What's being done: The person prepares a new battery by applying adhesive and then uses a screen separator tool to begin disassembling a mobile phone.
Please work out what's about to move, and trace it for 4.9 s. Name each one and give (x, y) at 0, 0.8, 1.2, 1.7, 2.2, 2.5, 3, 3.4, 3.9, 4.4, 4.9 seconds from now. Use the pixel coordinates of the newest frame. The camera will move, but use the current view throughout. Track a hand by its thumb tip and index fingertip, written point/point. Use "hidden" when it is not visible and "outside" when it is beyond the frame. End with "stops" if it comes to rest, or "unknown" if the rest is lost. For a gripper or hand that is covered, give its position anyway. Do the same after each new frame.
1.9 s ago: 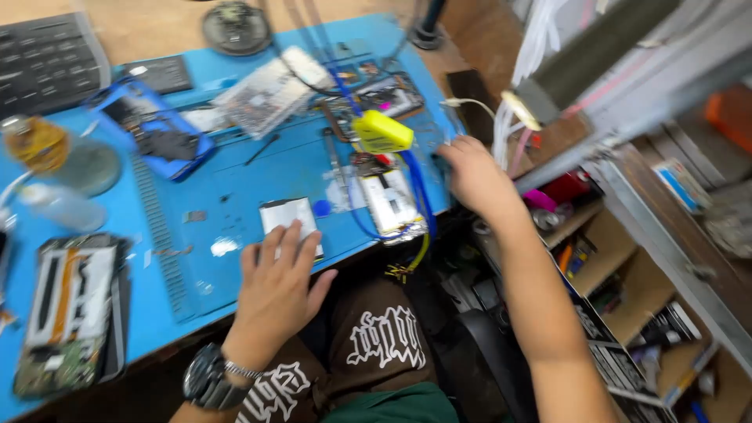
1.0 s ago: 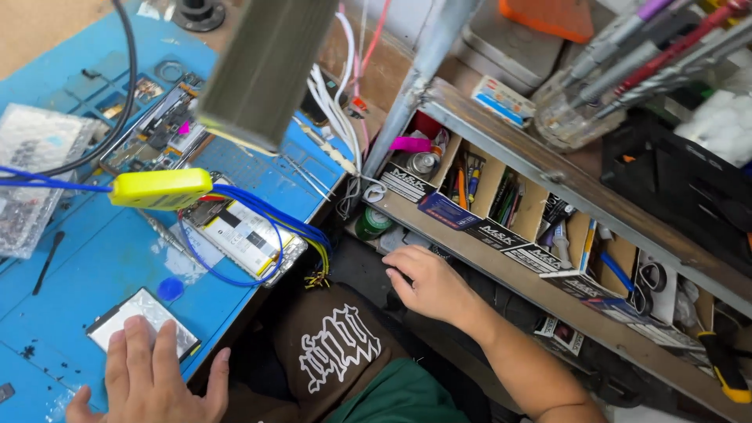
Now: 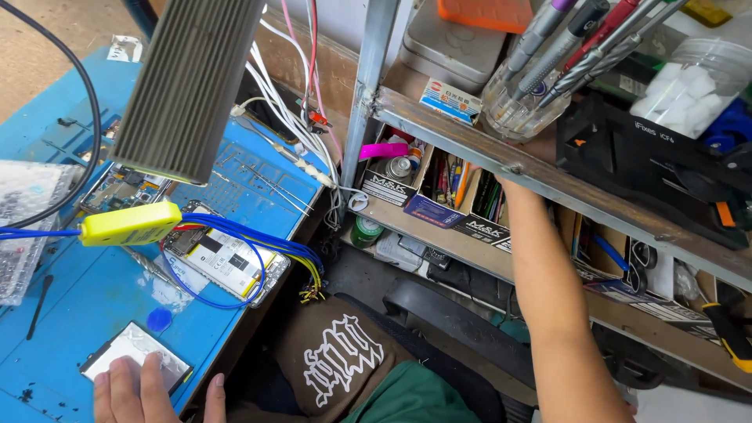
orange and gray toothbrush: hidden (446, 210) (321, 341) (266, 415) (202, 371) (197, 350) (187, 336) (187, 339) (168, 340) (171, 338) (181, 339)
left hand: (223, 382)/(153, 360) (206, 396)/(175, 388) outside/(254, 410) outside outside (138, 414)/(143, 414) (108, 393)/(117, 396) (105, 387)/(111, 396) (100, 409)/(100, 417) outside outside
right hand: (469, 153)/(459, 154) (463, 191)/(466, 197) (353, 302)/(348, 306) (334, 361)/(308, 355) (207, 377)/(182, 392) (191, 366)/(186, 372) (169, 352)/(178, 354) (169, 350)/(180, 354) (155, 357)/(165, 359) (167, 358)/(163, 373) (184, 353)/(167, 374)

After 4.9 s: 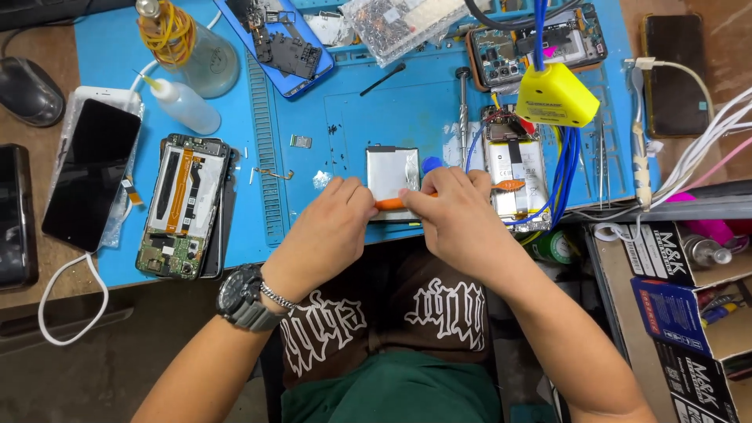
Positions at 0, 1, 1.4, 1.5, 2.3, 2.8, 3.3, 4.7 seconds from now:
silver phone battery: (392, 183) (393, 189) (392, 193) (384, 201) (407, 198) (404, 190) (404, 193) (403, 198)
orange and gray toothbrush: (444, 195) (511, 232) (495, 244) (491, 240) (502, 247) (454, 225) (453, 223) (465, 203)
left hand: (364, 208)/(360, 217) (392, 233)/(398, 162) (417, 227)/(379, 160) (431, 225)/(377, 171) (415, 241)/(386, 188) (385, 237)/(390, 182) stops
right hand: (430, 205)/(408, 206) (486, 223)/(482, 215) (471, 232)/(469, 220) (467, 227)/(465, 214) (470, 234)/(466, 213) (423, 231)/(397, 227) (422, 223)/(396, 210) (416, 205)/(401, 185)

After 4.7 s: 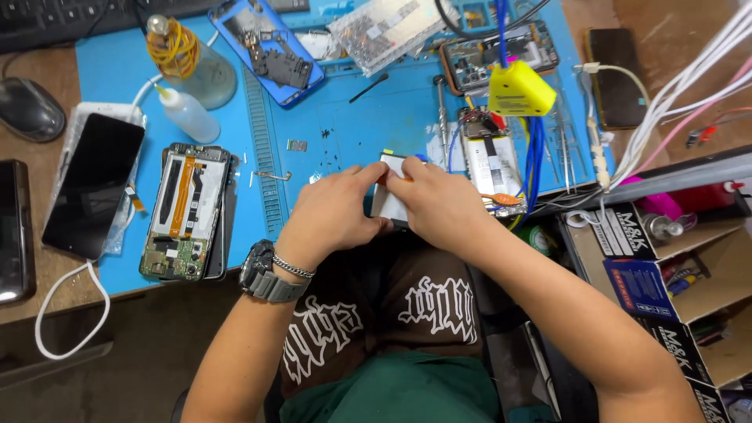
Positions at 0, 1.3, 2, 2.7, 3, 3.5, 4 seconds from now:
silver phone battery: (396, 190) (396, 196) (400, 193) (400, 191) (397, 190) (392, 231) (382, 237)
orange and gray toothbrush: (452, 192) (458, 189) (464, 237) (473, 240) (472, 208) (451, 253) (446, 260)
left hand: (386, 227)/(385, 172) (391, 233)/(393, 153) (392, 237)/(391, 157) (390, 232)/(390, 152) (389, 237)/(383, 156) (361, 237)/(381, 234) (358, 256)/(361, 255)
right hand: (409, 196)/(394, 180) (414, 191)/(397, 176) (427, 239)/(411, 226) (437, 240)/(423, 219) (431, 201)/(421, 183) (418, 241)/(416, 228) (421, 243)/(417, 238)

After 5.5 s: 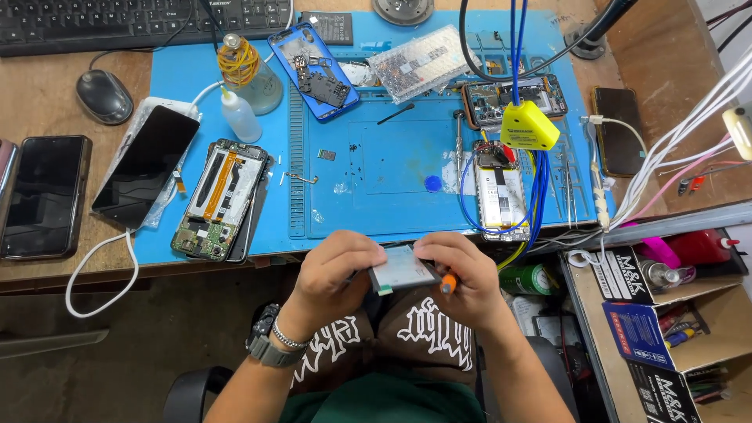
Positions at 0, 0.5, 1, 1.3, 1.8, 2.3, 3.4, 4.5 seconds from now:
silver phone battery: (401, 268) (413, 282) (410, 289) (412, 283) (409, 281) (390, 230) (390, 190) (394, 187)
orange and gray toothbrush: (450, 280) (455, 295) (469, 291) (478, 293) (471, 300) (475, 249) (465, 252) (455, 241)
left hand: (379, 259)/(383, 262) (387, 269)/(395, 278) (387, 278)/(392, 284) (386, 272)/(392, 279) (384, 268)/(390, 278) (389, 250)/(369, 260) (413, 229)/(416, 200) (397, 221)/(413, 184)
right hand: (424, 273)/(411, 252) (415, 279)/(424, 266) (425, 291)/(428, 262) (435, 283)/(433, 271) (435, 284)/(433, 284) (431, 281)/(451, 221) (437, 232)/(423, 219) (440, 227)/(429, 199)

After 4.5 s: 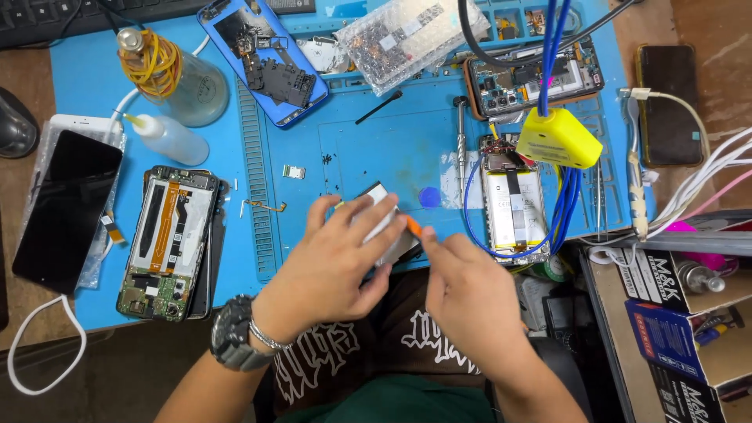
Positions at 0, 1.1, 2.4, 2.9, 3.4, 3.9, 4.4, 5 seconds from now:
silver phone battery: (378, 224) (389, 245) (399, 252) (400, 233) (392, 229) (393, 239) (399, 254) (388, 333)
orange and gray toothbrush: (458, 282) (455, 242) (479, 314) (450, 323) (448, 304) (445, 272) (492, 307) (465, 373)
left hand: (385, 268)/(403, 221) (383, 275)/(386, 202) (413, 287)/(416, 263) (411, 281)/(418, 247) (406, 269)/(413, 226) (405, 275)/(405, 204) (412, 303)/(403, 201) (386, 359)/(401, 296)
right hand: (439, 263)/(424, 228) (439, 226)/(429, 194) (455, 300)/(449, 270) (419, 318)/(427, 272) (423, 293)/(423, 243) (419, 256)/(412, 220) (464, 292)/(467, 280) (436, 363)/(432, 351)

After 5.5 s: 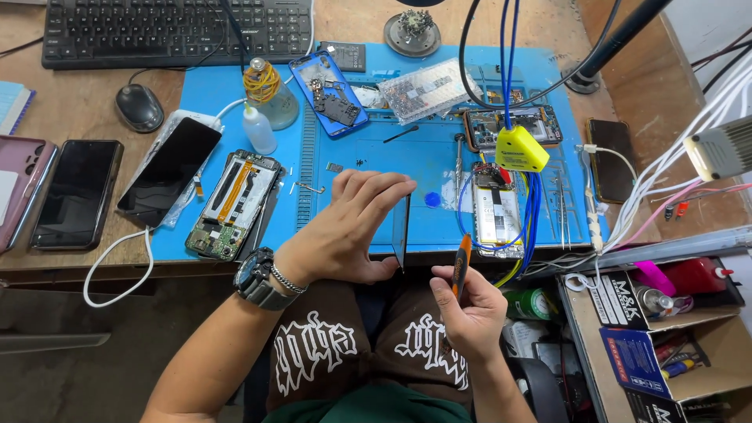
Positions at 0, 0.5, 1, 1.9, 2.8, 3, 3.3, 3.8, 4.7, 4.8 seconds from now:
silver phone battery: (402, 230) (400, 222) (398, 223) (429, 289) (414, 293) (414, 293) (414, 291) (411, 291) stops
orange and gray toothbrush: (458, 288) (458, 288) (453, 285) (476, 289) (457, 288) (457, 290) (458, 288) (452, 280) stops
left hand: (397, 263)/(413, 187) (396, 258)/(408, 179) (393, 260)/(407, 178) (404, 291)/(423, 262) (406, 288)/(408, 280) (408, 287)/(411, 280) (408, 285)/(406, 284) (401, 269)/(399, 286) (396, 259)/(395, 280) (399, 259)/(383, 282)
right hand: (436, 280)/(434, 273) (436, 279)/(435, 272) (433, 279)/(430, 271) (441, 288)/(432, 281) (418, 287)/(421, 284) (416, 285)/(419, 282) (414, 281)/(416, 278) (411, 269)/(413, 270) (421, 271)/(421, 283) (421, 273)/(424, 291)

